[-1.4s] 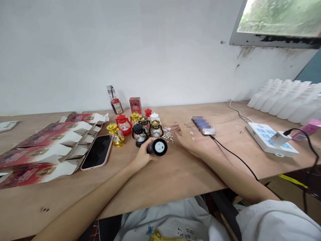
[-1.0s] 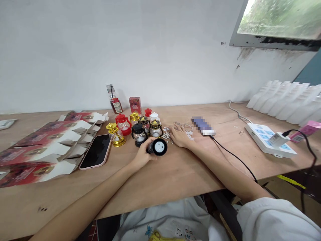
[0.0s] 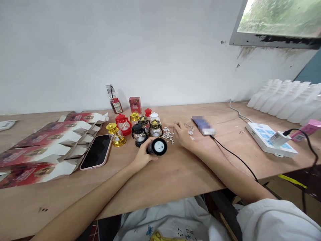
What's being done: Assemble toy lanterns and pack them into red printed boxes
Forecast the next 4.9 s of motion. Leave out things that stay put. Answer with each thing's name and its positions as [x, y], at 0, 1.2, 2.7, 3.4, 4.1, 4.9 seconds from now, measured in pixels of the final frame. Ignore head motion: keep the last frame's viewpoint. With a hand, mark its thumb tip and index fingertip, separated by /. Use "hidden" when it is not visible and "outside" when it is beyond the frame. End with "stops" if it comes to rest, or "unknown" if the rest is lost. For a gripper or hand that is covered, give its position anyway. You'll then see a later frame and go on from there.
right hand: [175, 128]/[169, 128] [166, 139]/[162, 142] [164, 146]/[161, 147] [166, 145]/[161, 148] [164, 147]/[161, 148] [164, 148]/[159, 150]

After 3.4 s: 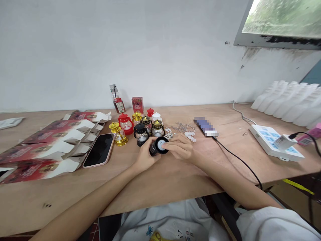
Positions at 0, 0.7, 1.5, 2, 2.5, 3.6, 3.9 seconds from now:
right hand: [168, 146]/[163, 148] [166, 147]/[163, 149] [166, 148]/[161, 150] [166, 148]/[163, 151] [167, 147]/[163, 151] [184, 129]/[183, 129] [185, 130]/[184, 130]

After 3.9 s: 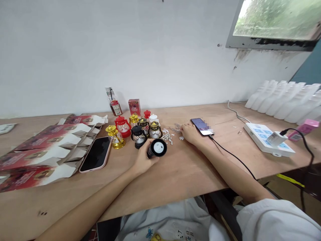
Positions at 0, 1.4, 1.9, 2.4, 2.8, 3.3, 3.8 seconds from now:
right hand: [182, 130]/[182, 131] [194, 118]/[190, 119] [198, 115]/[192, 119] [190, 116]/[189, 123] [185, 123]/[186, 126] [191, 120]/[191, 122] [196, 123]/[196, 121]

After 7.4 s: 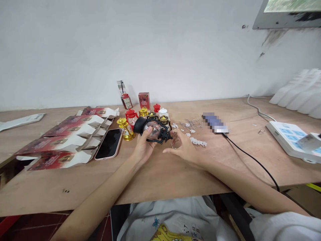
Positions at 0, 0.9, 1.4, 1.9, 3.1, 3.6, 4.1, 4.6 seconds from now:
black toy lantern: [153, 130] [157, 132] [158, 136] [160, 138] [154, 133] [149, 131] [151, 133] [153, 134]
thin metal ring handle: [175, 141] [182, 140] [178, 136] hidden [173, 146] [181, 136] [174, 140] [174, 141]
left hand: [153, 126]/[154, 124] [162, 134]/[158, 126] [169, 140]/[159, 126] [170, 143]/[160, 130] [153, 126]/[155, 126] [145, 123]/[149, 125] [148, 123]/[154, 126] [148, 123]/[154, 127]
right hand: [162, 152]/[169, 137] [174, 141]/[174, 133] [175, 140]/[173, 134] [175, 131]/[174, 134] [172, 159]/[167, 146] [171, 137]/[176, 127] [165, 146]/[170, 132] [166, 145]/[170, 131]

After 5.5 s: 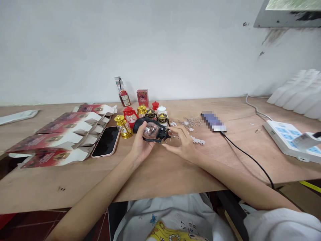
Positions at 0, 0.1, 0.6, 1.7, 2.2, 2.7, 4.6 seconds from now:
black toy lantern: [150, 131] [150, 131] [149, 130] [155, 130] [163, 134] [168, 131] [168, 138]
left hand: [147, 121]/[152, 124] [147, 121]/[152, 124] [144, 120]/[149, 125] [162, 133]/[150, 124] [157, 130]/[154, 130] [159, 144]/[163, 139] unknown
right hand: [165, 143]/[167, 128] [165, 143]/[167, 128] [163, 145]/[166, 130] [172, 140]/[170, 131] [165, 143]/[172, 122] [167, 139]/[174, 118] [165, 147]/[166, 131]

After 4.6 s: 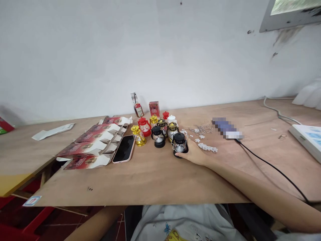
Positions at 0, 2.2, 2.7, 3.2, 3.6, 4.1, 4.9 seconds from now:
black toy lantern: [180, 145] [185, 138] stops
red printed box: [83, 148] [83, 148] [89, 148] [82, 148] [109, 149] [157, 146] [158, 149]
right hand: [177, 153]/[177, 138] [173, 190]/[174, 191] [124, 176]/[125, 158] [127, 171]/[122, 158] [153, 177]/[152, 164] [179, 151]/[180, 141] [177, 150]/[174, 153]

